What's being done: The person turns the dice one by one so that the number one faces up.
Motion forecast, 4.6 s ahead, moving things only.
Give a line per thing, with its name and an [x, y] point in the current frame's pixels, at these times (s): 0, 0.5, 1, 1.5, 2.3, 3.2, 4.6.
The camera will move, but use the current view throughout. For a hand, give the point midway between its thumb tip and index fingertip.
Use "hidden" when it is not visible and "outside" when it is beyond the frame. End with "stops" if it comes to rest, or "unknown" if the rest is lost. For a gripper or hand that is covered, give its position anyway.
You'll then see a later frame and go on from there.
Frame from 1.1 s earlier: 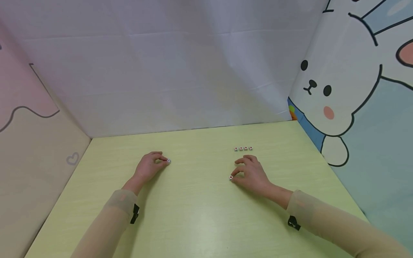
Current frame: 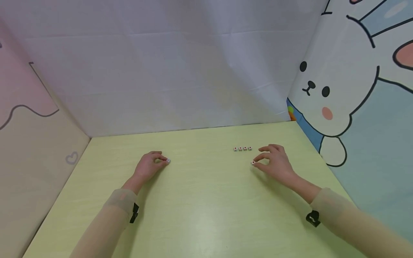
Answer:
small white die: [253, 163] [261, 151] [257, 147] stops
small white die: [168, 161] [168, 161] [168, 161] [168, 161] [169, 161] [190, 160] [206, 177]
right hand: [254, 164] [262, 151] [258, 147] stops

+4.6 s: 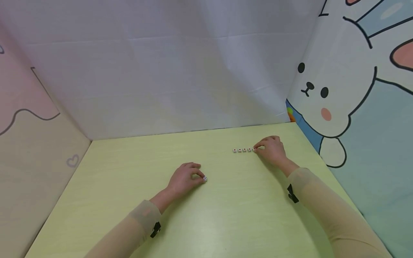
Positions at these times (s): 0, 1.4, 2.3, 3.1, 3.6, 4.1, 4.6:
small white die: [205, 179] [204, 178] [206, 168] [204, 174] [202, 175] stops
left hand: [204, 180] [203, 178] [204, 171] [201, 174] [200, 176] stops

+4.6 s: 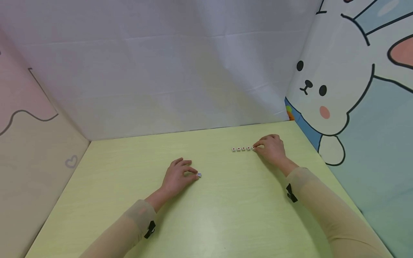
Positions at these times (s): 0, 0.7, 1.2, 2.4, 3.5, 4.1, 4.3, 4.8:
small white die: [199, 176] [199, 176] [199, 175] [205, 166] [204, 173] stops
left hand: [196, 176] [195, 174] [197, 175] [202, 167] [201, 175] stops

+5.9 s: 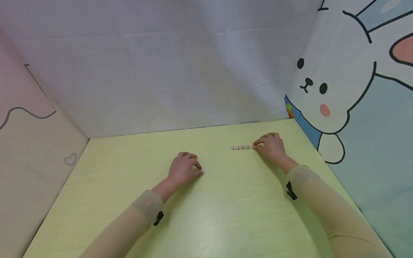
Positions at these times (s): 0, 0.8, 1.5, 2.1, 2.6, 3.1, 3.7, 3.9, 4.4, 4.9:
small white die: [203, 171] [205, 160] [207, 166] [208, 170] [207, 170] [205, 170] [205, 169] [206, 169] [206, 166] [211, 156]
left hand: [200, 172] [203, 162] [205, 167] [205, 170] [204, 171] [201, 170] [203, 170] [204, 171] [205, 167] [209, 157]

